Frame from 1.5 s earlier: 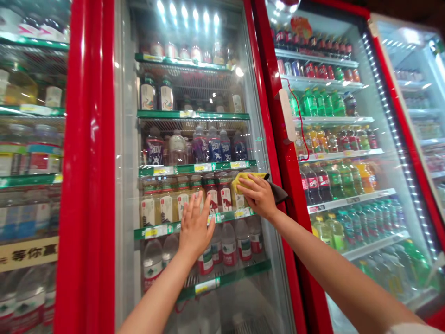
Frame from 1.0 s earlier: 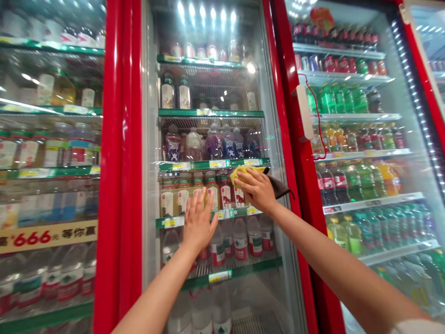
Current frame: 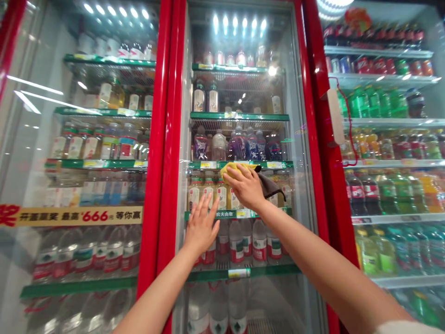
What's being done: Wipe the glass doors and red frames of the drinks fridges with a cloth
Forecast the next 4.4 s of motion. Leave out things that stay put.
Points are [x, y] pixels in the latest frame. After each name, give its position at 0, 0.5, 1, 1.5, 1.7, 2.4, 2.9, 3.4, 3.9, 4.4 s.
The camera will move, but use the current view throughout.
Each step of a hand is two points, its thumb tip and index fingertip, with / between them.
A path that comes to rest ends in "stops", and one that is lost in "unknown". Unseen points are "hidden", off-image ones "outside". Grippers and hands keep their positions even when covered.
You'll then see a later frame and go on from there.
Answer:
yellow and grey cleaning cloth: [242, 174] [227, 174] [219, 172] [199, 171] [197, 186] [182, 186] [182, 186] [181, 178] [195, 182] [201, 178]
left hand: [216, 219]/[219, 199] [194, 218]/[199, 198] [186, 224]/[191, 204] [168, 236]/[187, 217] [168, 237]/[186, 217] [172, 235]/[184, 219] [173, 236]/[186, 222] [173, 237]/[186, 223] [171, 237]/[186, 221] [169, 236]/[187, 217]
right hand: [232, 184]/[223, 176] [215, 185]/[207, 176] [202, 183]/[196, 172] [186, 179]/[178, 172] [180, 198]/[170, 194] [174, 200]/[160, 197] [173, 197]/[160, 195] [173, 189]/[160, 184] [179, 195]/[171, 185] [187, 187]/[181, 176]

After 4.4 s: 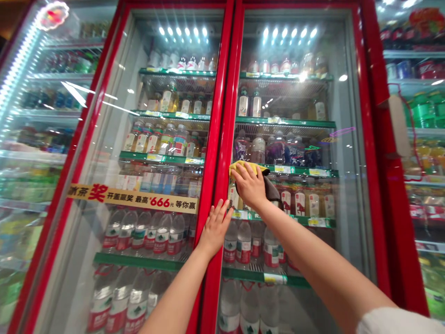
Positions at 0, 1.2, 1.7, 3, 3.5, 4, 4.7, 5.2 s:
yellow and grey cleaning cloth: [250, 174] [306, 165] [328, 166] [366, 163] [370, 176] [366, 173] [369, 175] [364, 166]
left hand: [218, 225]/[234, 210] [261, 200]/[263, 182] [283, 200]/[284, 182] [315, 196]/[322, 177] [316, 199]/[323, 178] [313, 198]/[316, 174] [309, 203]/[310, 185] [282, 193]/[301, 182]
right hand: [237, 181]/[231, 171] [289, 170]/[287, 159] [311, 172]/[308, 159] [358, 170]/[356, 157] [361, 180]/[367, 164] [359, 188]/[365, 167] [368, 193]/[360, 162] [370, 184]/[354, 157]

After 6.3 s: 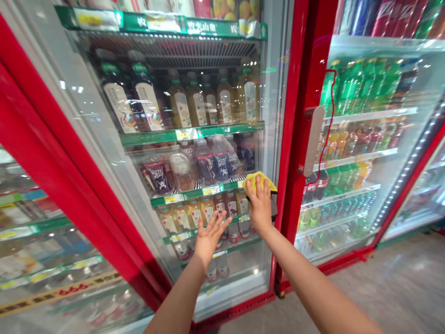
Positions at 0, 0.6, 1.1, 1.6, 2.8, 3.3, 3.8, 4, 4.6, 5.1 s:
yellow and grey cleaning cloth: [259, 186] [237, 209] [223, 214] [209, 220] [183, 231] [167, 235] [158, 246] [142, 236] [151, 246] [151, 223]
left hand: [212, 232]/[231, 220] [191, 234]/[201, 213] [170, 250]/[177, 226] [157, 258]/[165, 234] [119, 294]/[129, 264] [127, 289]/[133, 258] [116, 299]/[112, 268] [108, 299]/[101, 270] [104, 296]/[95, 267] [112, 277]/[96, 248]
right hand: [256, 202]/[249, 184] [236, 222]/[220, 210] [222, 229]/[204, 218] [208, 239]/[189, 225] [176, 249]/[154, 242] [158, 257]/[135, 256] [153, 265]/[129, 269] [134, 259]/[105, 260] [140, 266]/[117, 268] [142, 245]/[116, 238]

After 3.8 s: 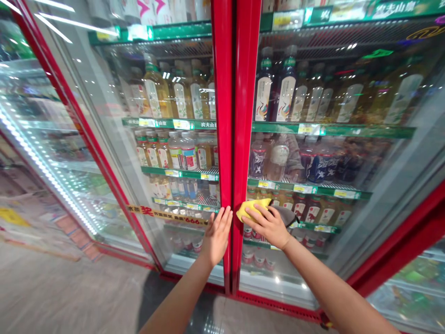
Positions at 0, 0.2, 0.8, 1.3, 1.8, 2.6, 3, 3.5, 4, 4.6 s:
yellow and grey cleaning cloth: [260, 211] [252, 198] [252, 209] [261, 191] [264, 195] [290, 203] [311, 209] [324, 217] [351, 214] [367, 210]
left hand: [227, 234]/[233, 212] [225, 231]/[230, 210] [224, 228]/[229, 206] [232, 218]/[233, 195] [227, 220]/[237, 197] [249, 214]/[258, 190] [258, 214]/[268, 192] [282, 218]/[290, 194] [303, 217]/[314, 196] [317, 217]/[337, 197]
right hand: [253, 223]/[241, 218] [243, 213]/[231, 204] [242, 220]/[231, 213] [250, 205]/[239, 193] [260, 207]/[251, 192] [283, 212]/[272, 197] [301, 218]/[294, 200] [312, 228]/[313, 206] [339, 226]/[349, 202] [356, 224]/[360, 197]

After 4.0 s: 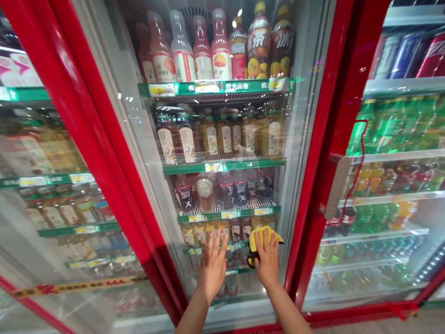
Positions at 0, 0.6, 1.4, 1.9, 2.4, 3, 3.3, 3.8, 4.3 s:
yellow and grey cleaning cloth: [264, 241] [274, 234] [295, 228] [296, 228] [297, 220] [293, 215] [299, 197] [294, 201] [295, 201]
left hand: [226, 256]/[228, 235] [237, 252]/[245, 232] [251, 248]/[260, 229] [259, 248]/[268, 228] [264, 245]/[270, 224] [259, 241]/[265, 221] [253, 233]/[260, 215] [245, 233]/[251, 213] [235, 236]/[241, 217]
right hand: [260, 253]/[256, 232] [272, 247]/[264, 226] [294, 243]/[293, 221] [294, 245]/[296, 221] [292, 236]/[297, 213] [283, 228]/[283, 205] [288, 210]/[296, 187] [285, 216]/[284, 191] [286, 217]/[290, 192]

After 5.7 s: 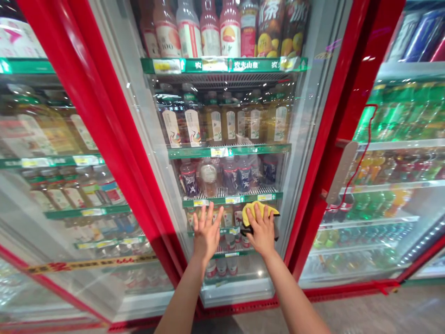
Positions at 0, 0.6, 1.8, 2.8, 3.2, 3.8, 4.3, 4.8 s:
yellow and grey cleaning cloth: [259, 215] [244, 216] [212, 212] [171, 228] [166, 226] [173, 230] [150, 189] [171, 205]
left hand: [216, 227]/[222, 208] [190, 236]/[197, 216] [164, 250]/[165, 227] [153, 258]/[154, 234] [147, 257]/[145, 232] [152, 255]/[157, 232] [139, 211]/[138, 185] [147, 237]/[143, 214]
right hand: [250, 229]/[246, 208] [239, 226]/[232, 206] [205, 224]/[199, 204] [177, 238]/[160, 229] [164, 235]/[153, 228] [168, 239]/[156, 236] [149, 197]/[134, 189] [175, 215]/[158, 205]

